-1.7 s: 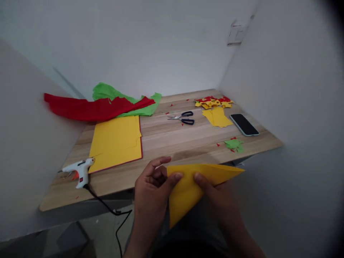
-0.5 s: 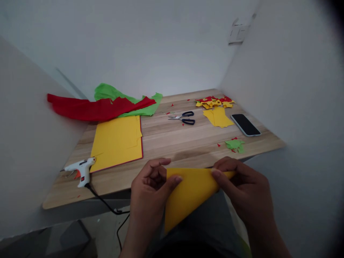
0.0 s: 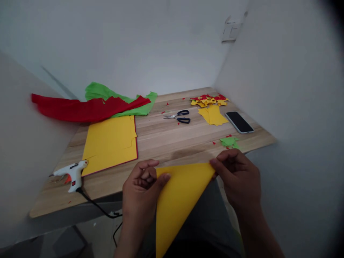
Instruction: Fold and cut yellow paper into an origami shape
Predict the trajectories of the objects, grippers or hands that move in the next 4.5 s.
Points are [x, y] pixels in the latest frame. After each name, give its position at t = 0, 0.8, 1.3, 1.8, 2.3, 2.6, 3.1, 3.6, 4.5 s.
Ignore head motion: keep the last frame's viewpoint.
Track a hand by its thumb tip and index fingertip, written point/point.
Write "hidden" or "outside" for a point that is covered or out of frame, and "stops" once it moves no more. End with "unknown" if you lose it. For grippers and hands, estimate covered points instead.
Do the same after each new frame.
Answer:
folded yellow paper square: [177, 195] [176, 189] [179, 192] [172, 193] [172, 190] [170, 190] [154, 171] [170, 191] [166, 167]
left hand: [169, 174]/[157, 165] [167, 174]/[155, 163] [175, 174]/[172, 180] [165, 177]/[162, 184] [162, 178]/[160, 186] [170, 172]/[167, 162] [145, 137]/[139, 144] unknown
right hand: [210, 158]/[220, 161] [185, 173]/[184, 179] [194, 158]/[194, 169] [181, 152]/[181, 161] [181, 162]/[184, 175] [175, 166]/[178, 178] [187, 184]/[189, 198] [180, 173]/[180, 181] [170, 190]/[168, 172]

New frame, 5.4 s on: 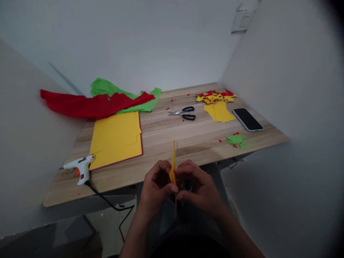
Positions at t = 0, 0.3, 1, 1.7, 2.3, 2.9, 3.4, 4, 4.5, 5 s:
folded yellow paper square: [174, 172] [177, 179] [175, 160] [167, 164] [183, 157] [176, 153] [183, 160] [175, 153] [177, 154] [183, 167]
left hand: [179, 188]/[170, 177] [179, 174]/[178, 180] [172, 168]/[168, 162] [168, 161]/[173, 160] [174, 162]/[171, 163] [174, 159]/[172, 150] [174, 164]/[171, 160] [169, 156]/[169, 151] [175, 159]/[169, 155] [181, 163]/[172, 150]
right hand: [174, 195]/[175, 175] [176, 192]/[181, 169] [193, 165]/[195, 162] [179, 178]/[169, 166] [198, 158]/[193, 148] [184, 173]/[175, 163] [190, 158]/[190, 154] [185, 169]/[173, 164] [181, 176]/[177, 171] [184, 168]/[184, 163]

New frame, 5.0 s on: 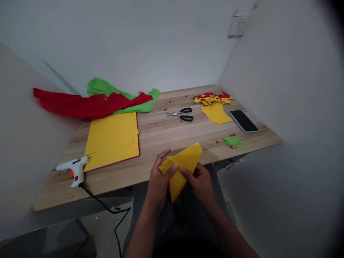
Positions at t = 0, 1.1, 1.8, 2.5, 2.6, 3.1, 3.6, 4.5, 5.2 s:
folded yellow paper square: [181, 168] [184, 169] [184, 182] [186, 193] [186, 193] [186, 190] [181, 188] [177, 188] [172, 182]
left hand: [178, 164]/[170, 151] [180, 165]/[170, 155] [173, 168]/[174, 165] [179, 174]/[177, 174] [179, 174]/[178, 173] [176, 172]/[178, 173] [172, 169]/[170, 180] [166, 175]/[165, 183] [163, 169]/[161, 178]
right hand: [181, 169]/[181, 163] [186, 171]/[184, 165] [183, 178]/[183, 175] [189, 178]/[194, 174] [189, 178]/[193, 174] [191, 176]/[191, 172] [206, 158]/[210, 168] [195, 163]/[195, 164] [214, 152]/[204, 158]

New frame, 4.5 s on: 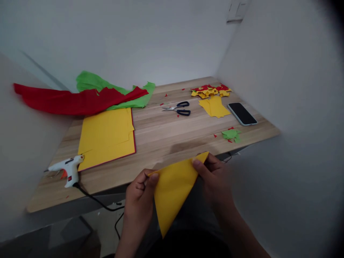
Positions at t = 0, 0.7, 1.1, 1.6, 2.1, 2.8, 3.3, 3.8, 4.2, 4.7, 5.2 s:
folded yellow paper square: [174, 186] [168, 180] [164, 177] [162, 170] [163, 164] [164, 164] [178, 224] [173, 196] [172, 186] [175, 184] [172, 177]
left hand: [161, 173]/[161, 181] [158, 167]/[157, 176] [153, 165]/[153, 170] [146, 159]/[148, 162] [146, 156]/[149, 159] [150, 155]/[150, 157] [173, 190]/[176, 199] [166, 186]/[166, 190] [161, 176]/[163, 180] [162, 173]/[164, 178] [160, 165]/[159, 175]
right hand: [192, 160]/[192, 160] [211, 148]/[202, 154] [172, 168]/[175, 185] [157, 189]/[166, 207] [165, 187]/[163, 202] [179, 186]/[170, 186] [177, 181]/[177, 191] [198, 157]/[199, 162] [181, 172]/[179, 170] [181, 170]/[180, 169] [182, 137]/[185, 142]

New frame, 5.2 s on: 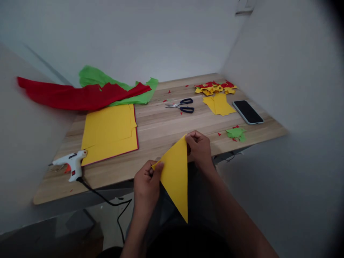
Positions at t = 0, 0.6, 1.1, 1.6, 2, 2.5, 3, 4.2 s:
folded yellow paper square: [175, 174] [176, 164] [173, 156] [170, 156] [169, 158] [169, 154] [172, 144] [176, 150]
left hand: [163, 162]/[162, 172] [161, 158]/[162, 165] [161, 150]/[161, 155] [161, 149]/[158, 156] [161, 148]/[159, 155] [159, 146]/[159, 154] [162, 136]/[163, 144] [171, 142]/[168, 148]
right hand: [186, 134]/[188, 140] [192, 130]/[189, 135] [182, 133]/[182, 135] [190, 128]/[186, 134] [183, 134]/[187, 138] [194, 126]/[190, 131] [177, 134]/[181, 142] [180, 133]/[187, 141]

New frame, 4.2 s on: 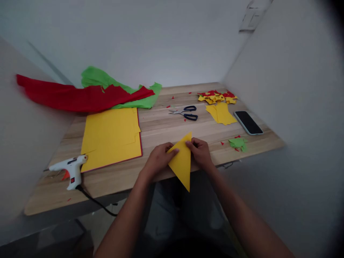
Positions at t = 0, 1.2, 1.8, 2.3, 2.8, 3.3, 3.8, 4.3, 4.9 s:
folded yellow paper square: [182, 158] [174, 145] [168, 135] [147, 122] [166, 125] [170, 133] [167, 134] [170, 120] [197, 162]
left hand: [177, 150]/[174, 156] [177, 126]/[176, 131] [171, 123]/[168, 126] [144, 111]/[142, 114] [164, 122]/[158, 113] [170, 119]/[166, 124] [163, 113]/[162, 118] [167, 118]/[165, 122] [191, 147]/[189, 155]
right hand: [186, 142]/[193, 150] [175, 137]/[180, 145] [170, 123]/[175, 131] [173, 120]/[175, 128] [170, 121]/[172, 126] [168, 125]/[173, 132] [168, 133]/[169, 138] [168, 125]/[168, 129] [203, 152]/[198, 152]

